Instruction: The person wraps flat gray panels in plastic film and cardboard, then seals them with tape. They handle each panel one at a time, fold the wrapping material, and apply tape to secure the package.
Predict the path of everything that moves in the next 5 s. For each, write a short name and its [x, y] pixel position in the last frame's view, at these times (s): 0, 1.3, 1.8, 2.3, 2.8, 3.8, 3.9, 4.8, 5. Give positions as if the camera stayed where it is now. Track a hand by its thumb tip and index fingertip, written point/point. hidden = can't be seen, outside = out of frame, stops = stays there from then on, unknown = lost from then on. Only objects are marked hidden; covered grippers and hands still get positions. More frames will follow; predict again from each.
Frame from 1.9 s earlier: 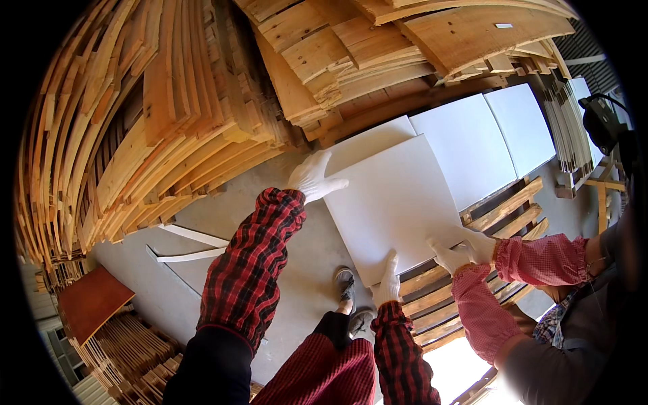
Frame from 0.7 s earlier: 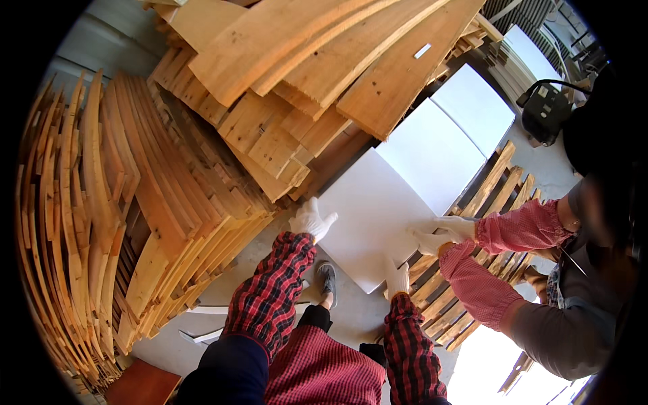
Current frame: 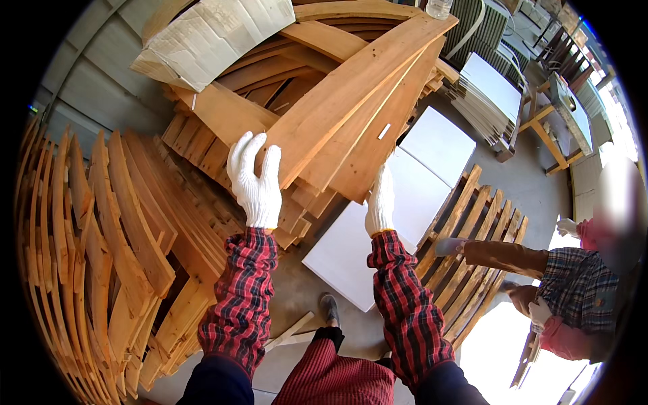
left hand: [274, 153]/[258, 138] [268, 178]/[247, 161] [439, 401]/[435, 392] [469, 393]/[468, 385] [519, 361]/[513, 358] [578, 270]/[571, 268] [578, 268]/[571, 266] [569, 191]/[563, 193] [565, 164]/[559, 165]
right hand: [382, 171]/[383, 168] [387, 355]/[389, 350] outside outside [494, 399]/[491, 397] [556, 323]/[556, 326] [556, 322]/[555, 326] [583, 166]/[578, 166] [578, 172]/[573, 169]

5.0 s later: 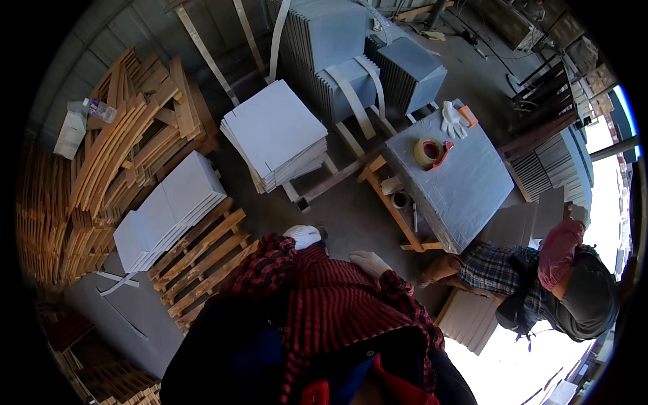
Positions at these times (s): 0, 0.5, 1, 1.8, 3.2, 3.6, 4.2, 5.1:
flat gray panel: [354, 93] [354, 93] [354, 93] [350, 91] [360, 88] [382, 81] [466, 209] [476, 194]
left hand: [317, 238]/[316, 237] [325, 104]/[321, 104] [324, 29]/[323, 10] [322, 28]/[326, 8] [331, 25]/[330, 9] [308, 75]/[318, 94] [451, 170]/[440, 178] [444, 212]/[443, 205]
right hand: [355, 259]/[351, 250] [369, 140]/[370, 136] [359, 107]/[365, 98] [355, 94]/[352, 83] [377, 86]/[378, 85] [401, 85]/[402, 97] [486, 242]/[481, 246] [447, 133]/[452, 124]

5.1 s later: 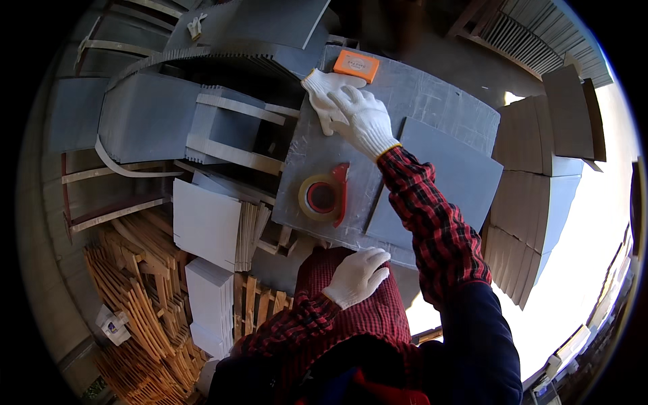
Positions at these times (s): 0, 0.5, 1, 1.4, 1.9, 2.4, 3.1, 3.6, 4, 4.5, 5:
spare white work glove: [329, 96] [413, 216] [456, 146] [433, 232] [480, 198] [388, 229] [382, 230] [391, 234] [430, 248] [444, 250] [359, 283]
left hand: [385, 270]/[384, 254] [366, 242]/[355, 219] [361, 238]/[355, 219] [356, 232]/[353, 215] [353, 231]/[354, 213] [338, 235]/[341, 220] [326, 235]/[325, 218] [327, 235]/[325, 219] [328, 235]/[324, 219] [317, 245]/[312, 230] [264, 265]/[266, 257]
right hand: [342, 124]/[341, 99] [394, 236]/[393, 214] [431, 155]/[442, 131] [401, 237]/[417, 218] [460, 193]/[474, 178] [356, 237]/[368, 218] [357, 242]/[362, 224] [369, 252]/[371, 232] [411, 263]/[410, 246] [430, 263]/[429, 248] [352, 278]/[353, 260]

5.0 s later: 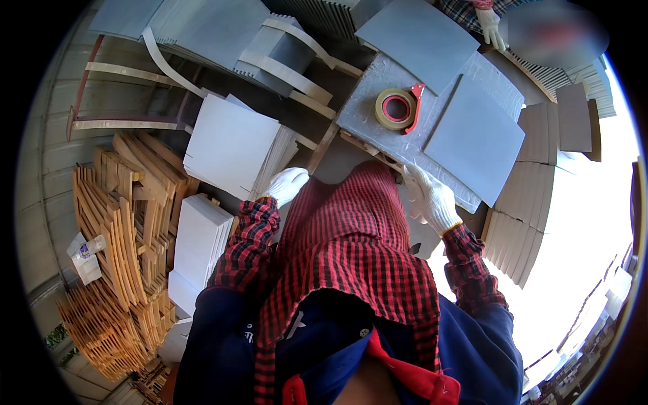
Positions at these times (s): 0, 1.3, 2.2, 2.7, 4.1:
flat gray panel: [223, 25] [223, 25] [230, 19] [257, 20] [291, 171]
spare white work glove: [417, 192] [357, 128] [323, 109] [329, 106] [360, 198]
left hand: [305, 175]/[304, 172] [212, 48]/[203, 43] [210, 37]/[195, 27] [242, 34]/[236, 34] [243, 188]/[249, 185]
right hand: [412, 185]/[412, 171] [349, 114]/[358, 104] [318, 93]/[329, 90] [328, 82]/[334, 88] [367, 176]/[364, 171]

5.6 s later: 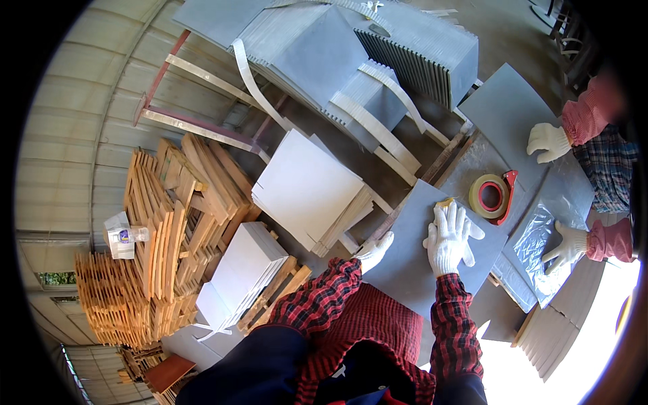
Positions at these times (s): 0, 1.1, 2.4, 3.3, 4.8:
flat gray panel: [427, 251] [432, 252] [427, 251] [415, 257] [387, 261]
spare white work glove: [453, 226] [489, 257] [490, 263] [502, 229] [514, 224]
left hand: [392, 233]/[387, 237] [390, 229]/[380, 237] [387, 223]/[391, 236] [372, 228]/[370, 239] [328, 245]/[334, 249]
right hand: [435, 228]/[441, 210] [476, 249]/[488, 234] [480, 248]/[492, 235] [477, 229]/[491, 203] [450, 286]/[447, 279]

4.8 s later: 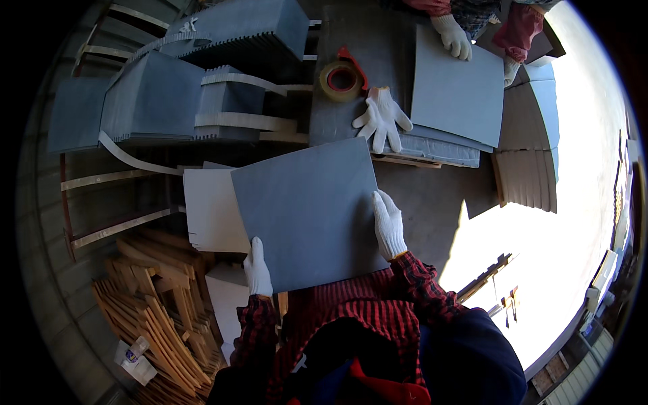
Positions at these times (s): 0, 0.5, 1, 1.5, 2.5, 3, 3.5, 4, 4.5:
flat gray panel: [309, 215] [416, 170] [458, 144] [451, 123] [449, 100] [450, 97] [448, 98] stops
left hand: [255, 238]/[267, 238] [352, 168]/[351, 178] [417, 125]/[397, 132] [408, 116]/[388, 128] [409, 92]/[391, 98] [408, 102]/[391, 98] [383, 97]/[372, 89] [409, 121]/[391, 118] [415, 123]/[400, 120]
right hand: [376, 195]/[375, 192] [481, 176]/[471, 172] [510, 155]/[499, 157] [501, 125]/[489, 130] [496, 101]/[485, 106] [490, 104]/[487, 105] [503, 90]/[510, 84] [461, 60]/[468, 74] [465, 60]/[474, 70]

